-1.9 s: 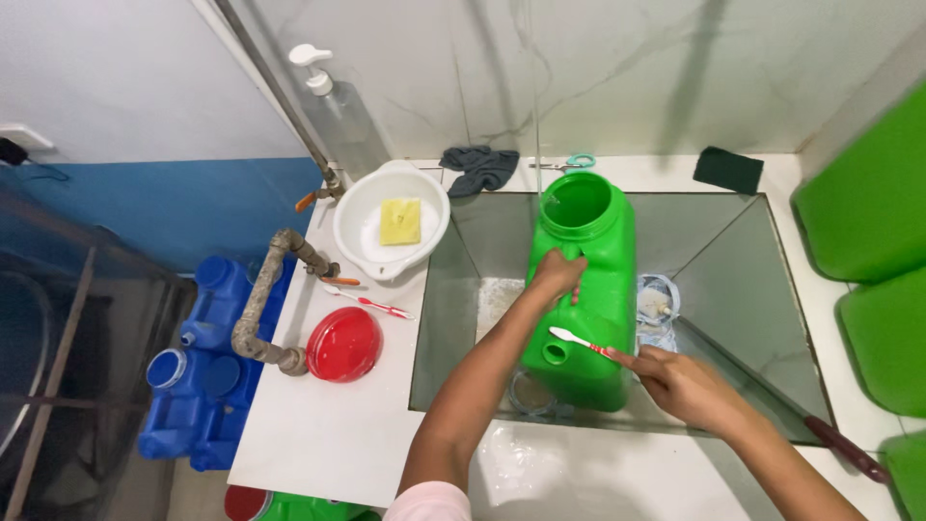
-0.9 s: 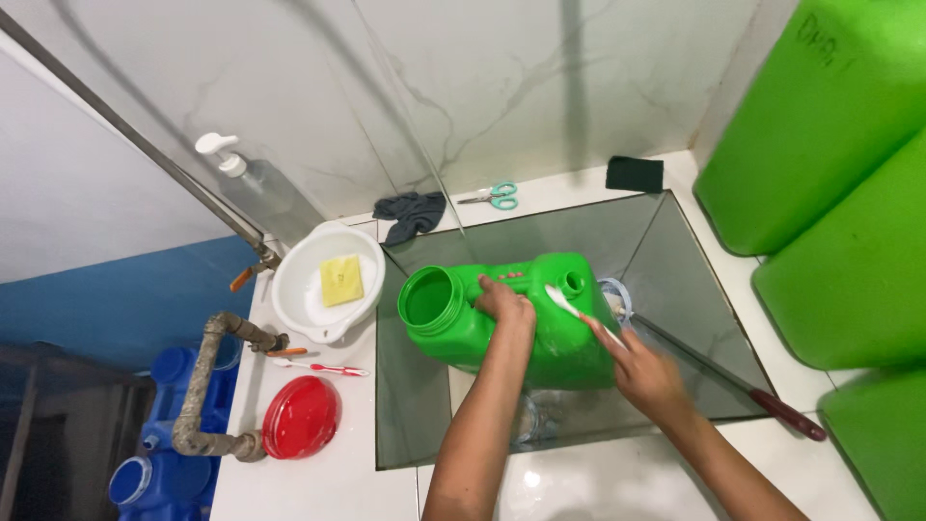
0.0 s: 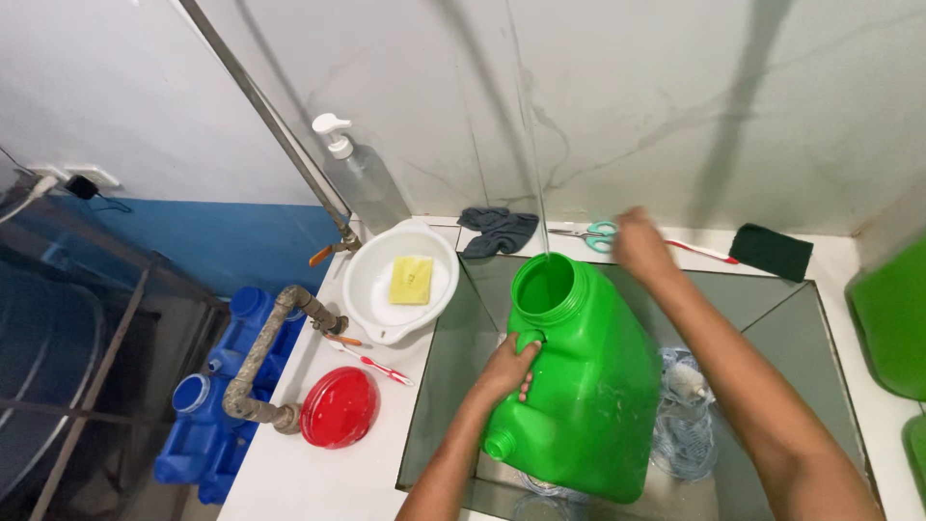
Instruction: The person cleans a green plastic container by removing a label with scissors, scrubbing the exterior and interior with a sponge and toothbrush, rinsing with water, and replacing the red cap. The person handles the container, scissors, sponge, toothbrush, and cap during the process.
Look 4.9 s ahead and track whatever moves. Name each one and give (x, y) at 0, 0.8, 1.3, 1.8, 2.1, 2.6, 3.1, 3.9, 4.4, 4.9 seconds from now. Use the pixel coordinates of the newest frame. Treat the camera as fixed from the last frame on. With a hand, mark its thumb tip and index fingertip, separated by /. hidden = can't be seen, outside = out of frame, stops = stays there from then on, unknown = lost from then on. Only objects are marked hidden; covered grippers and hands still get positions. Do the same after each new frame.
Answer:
green plastic jerry can: (579, 384) (604, 380) (602, 384) (575, 374) (553, 391) (591, 400) (578, 399) (498, 382) (454, 381) (642, 403)
left hand: (539, 344)/(533, 341) (602, 334)/(591, 303) (589, 338)/(584, 305) (530, 333)/(512, 318) (496, 348)/(477, 349) (568, 352)/(558, 318) (545, 342)/(536, 352) (398, 452)/(436, 436) (286, 512)/(334, 477) (518, 431)/(507, 310)
right hand: (621, 243)/(616, 234) (551, 242)/(536, 252) (554, 248)/(544, 252) (562, 254)/(560, 262) (564, 261)/(567, 265) (552, 251)/(546, 260) (559, 351)/(545, 307) (476, 174)/(485, 140) (496, 169)/(530, 154) (671, 373)/(656, 382)

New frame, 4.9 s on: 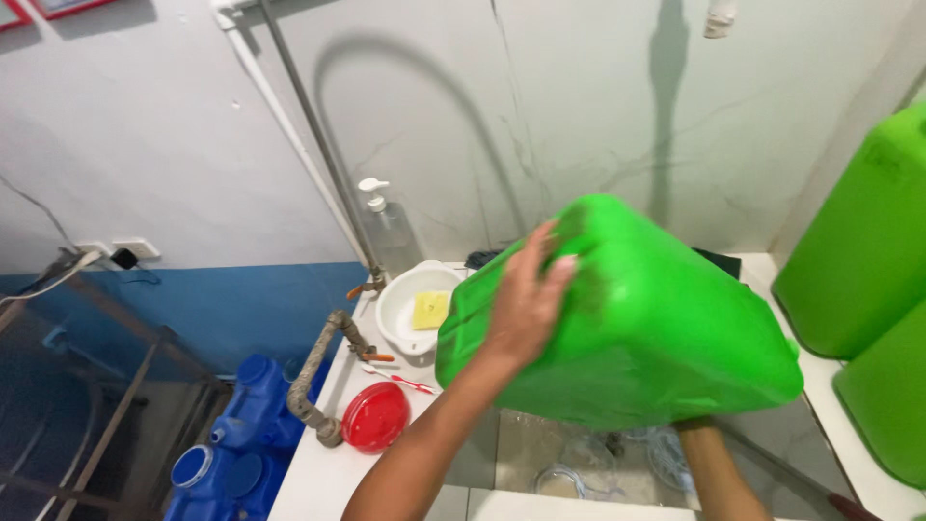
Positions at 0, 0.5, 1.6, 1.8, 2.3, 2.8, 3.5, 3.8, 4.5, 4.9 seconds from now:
green plastic jerry can: (622, 318) (704, 301) (576, 343) (583, 350) (555, 374) (577, 372) (567, 372) (570, 374) (554, 398) (560, 392)
dark green scouring pad: (722, 265) (722, 265) (722, 265) (722, 265) (722, 265) (699, 272) (638, 357) (649, 369) (700, 252) (700, 252)
left hand: (565, 263)/(548, 224) (562, 232)/(550, 217) (593, 288)/(586, 269) (588, 297)/(580, 297) (538, 353)/(532, 342) (541, 363)/(537, 352) (539, 352)/(532, 347) (538, 355)/(532, 349) (503, 352)/(496, 356) (517, 338)/(514, 343)
right hand: (640, 330)/(631, 344) (784, 320)/(780, 313) (539, 257)/(532, 262) (537, 260)/(532, 262) (542, 259)/(539, 267) (698, 288)/(699, 267) (640, 377)/(630, 357) (652, 389)/(636, 375) (641, 281)/(642, 278) (548, 276)/(545, 286)

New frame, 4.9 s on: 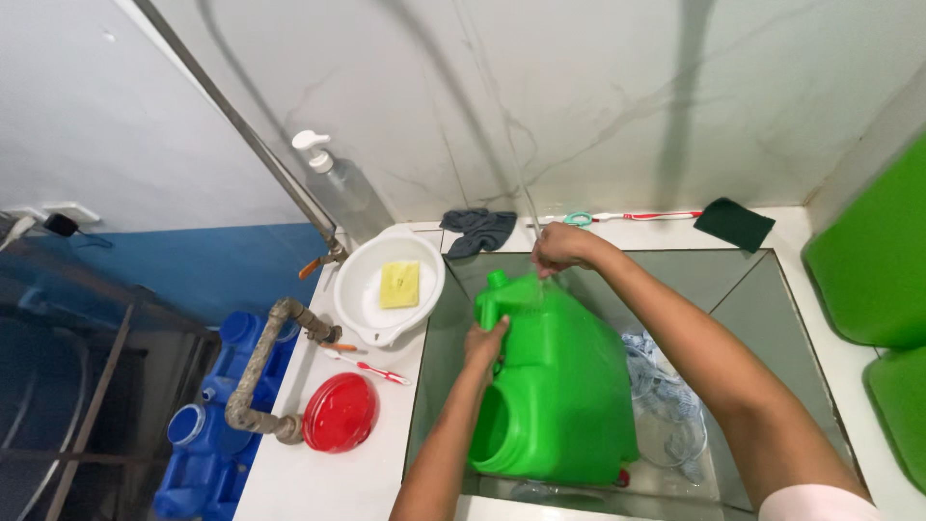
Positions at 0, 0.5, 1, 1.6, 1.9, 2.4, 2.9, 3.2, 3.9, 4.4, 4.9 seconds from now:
green plastic jerry can: (553, 384) (602, 381) (581, 381) (489, 297) (477, 357) (434, 375) (489, 313) (614, 313) (718, 312) (747, 279) (756, 291)
orange valve lever: (340, 347) (340, 347) (340, 347) (340, 347) (340, 347) (340, 347) (340, 347) (340, 347) (318, 317) (311, 323) (335, 344)
left hand: (505, 322)/(502, 326) (575, 301)/(553, 293) (523, 319)/(530, 345) (428, 402)/(457, 401) (368, 467)/(408, 446) (288, 503)/(335, 471) (272, 454)/(301, 410) (330, 307)/(338, 289) (298, 305)/(299, 304) (307, 316)/(296, 309) (345, 352)/(317, 330)
right hand: (540, 250)/(538, 263) (535, 241)/(533, 253) (546, 311)/(529, 286) (444, 188)/(442, 136) (458, 175)/(473, 149) (467, 173)/(495, 162) (573, 207)/(574, 192) (599, 306)/(591, 292) (625, 354)/(622, 340) (643, 342)/(646, 326) (642, 352)/(651, 334)

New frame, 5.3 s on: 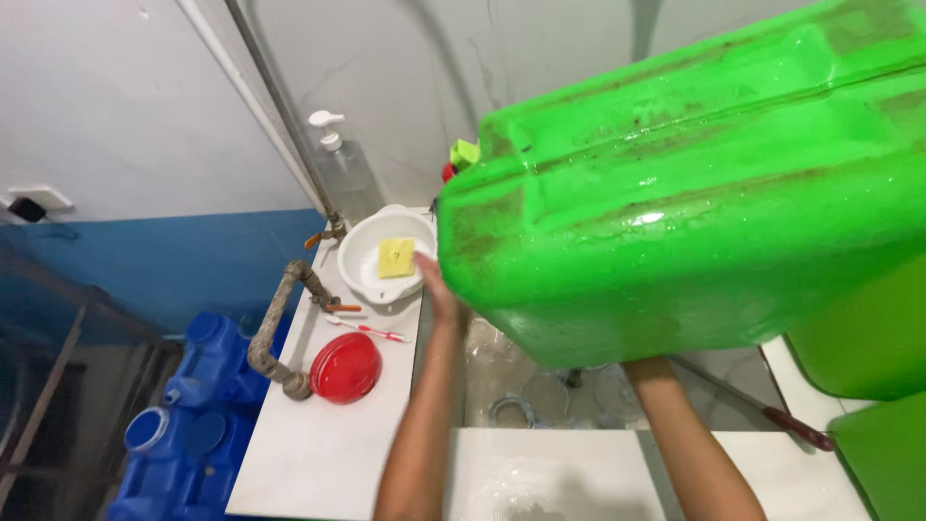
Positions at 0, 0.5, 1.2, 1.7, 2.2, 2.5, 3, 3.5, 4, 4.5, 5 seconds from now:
green plastic jerry can: (687, 195) (692, 240) (584, 326) (556, 319) (486, 299) (434, 321) (459, 318) (463, 320) (456, 329) (460, 316) (525, 314)
dark green scouring pad: (681, 194) (681, 194) (681, 194) (681, 194) (683, 229) (590, 242) (570, 231) (568, 296) (566, 361) (581, 363) (697, 200)
left hand: (405, 261)/(438, 237) (368, 279)/(360, 256) (559, 298)/(552, 282) (533, 304)/(530, 293) (356, 329)/(355, 287) (300, 382)/(294, 350) (355, 365)/(352, 343) (361, 368)/(357, 345) (371, 366)/(367, 342) (368, 368)/(365, 348) (460, 329)/(451, 301)
right hand: (588, 279)/(599, 266) (745, 250)/(767, 236) (563, 270)/(561, 248) (608, 206)/(608, 197) (682, 228)/(675, 228) (597, 235)/(578, 236) (576, 256)/(543, 271) (560, 274)/(531, 290) (569, 303)/(547, 313) (566, 323)/(556, 332) (579, 208)/(571, 206)

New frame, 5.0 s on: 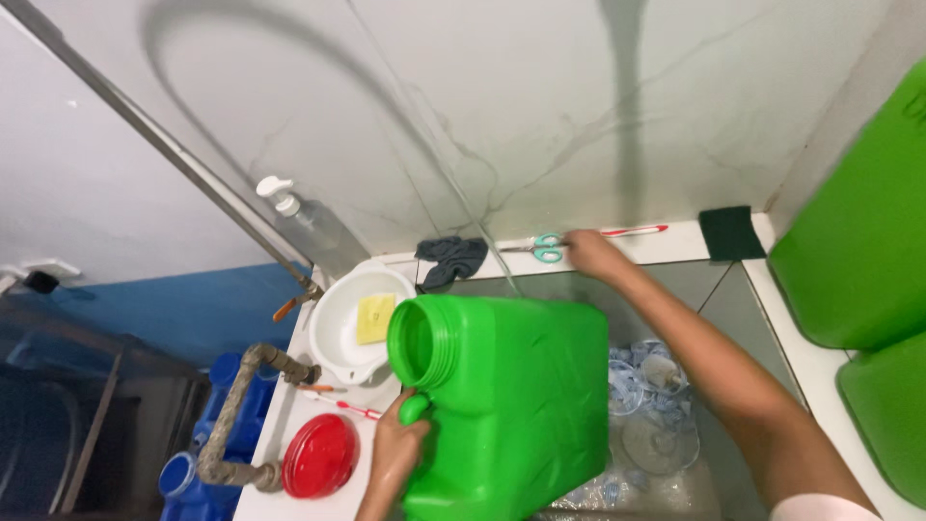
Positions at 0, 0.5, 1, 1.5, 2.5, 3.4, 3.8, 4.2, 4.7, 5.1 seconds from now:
green plastic jerry can: (503, 402) (538, 417) (557, 379) (600, 373) (653, 457) stops
large red lid: (321, 454) (321, 454) (321, 454) (321, 454) (506, 313) (491, 271) (509, 282) (510, 273) (515, 277) (641, 282)
small red cap: hidden hidden hidden hidden (331, 476) (331, 476) (331, 476) (407, 393) (486, 308) (528, 278)
left hand: (424, 428)/(417, 389) (478, 423)/(470, 381) (524, 323)/(519, 307) (546, 368)/(560, 352) (480, 301)/(490, 298) (490, 317)/(498, 309) (413, 386)/(412, 369) (344, 470)/(338, 458) (485, 290)/(493, 290) (524, 266)/(527, 263)
right hand: (574, 251)/(565, 248) (513, 284)/(517, 279) (502, 270)/(498, 282) (547, 308)/(558, 321) (493, 250)/(487, 263) (507, 292)/(494, 275) (521, 324)/(501, 315) (515, 325)/(496, 317) (537, 320)/(515, 304) (671, 264)/(669, 257)

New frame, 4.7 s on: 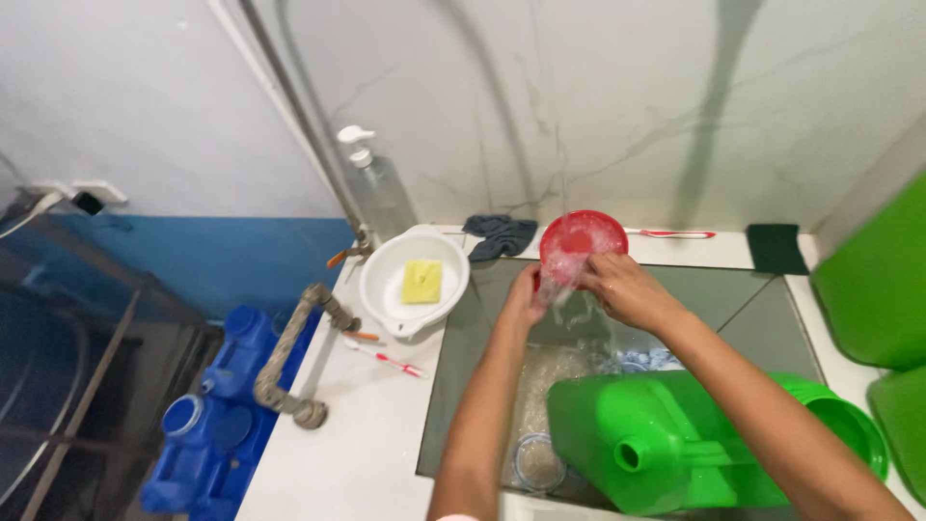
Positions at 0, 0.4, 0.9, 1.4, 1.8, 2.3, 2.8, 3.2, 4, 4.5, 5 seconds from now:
green plastic jerry can: (694, 440) (694, 440) (694, 440) (694, 440) (694, 440) (694, 440) (694, 440) (694, 440) (583, 395) (579, 364) (603, 359)
large red lid: (583, 247) (704, 270) (773, 322) (835, 430) (833, 481) (811, 494) (806, 477) (783, 469) (608, 315) (561, 272) (648, 301)
small red cap: (535, 281) (576, 262) (592, 332) (618, 449) (594, 447) (592, 449) (600, 442) (556, 434) (483, 421) (492, 357) (500, 299)
left hand: (535, 265)/(542, 267) (572, 251)/(575, 249) (582, 296)/(585, 305) (625, 454)/(599, 436) (588, 454)/(585, 436) (592, 453)/(588, 439) (596, 450)/(593, 433) (593, 438)/(577, 432) (578, 361)/(553, 357) (539, 317)/(522, 308) (594, 313)/(582, 289)
right hand: (598, 290)/(579, 273) (736, 256)/(732, 252) (821, 312)/(806, 305) (904, 432)/(876, 412) (900, 482)/(876, 458) (768, 455)/(818, 423) (780, 462)/(831, 435) (779, 464)/(835, 445) (608, 262)/(605, 267) (566, 236)/(562, 246) (567, 235)/(567, 247)

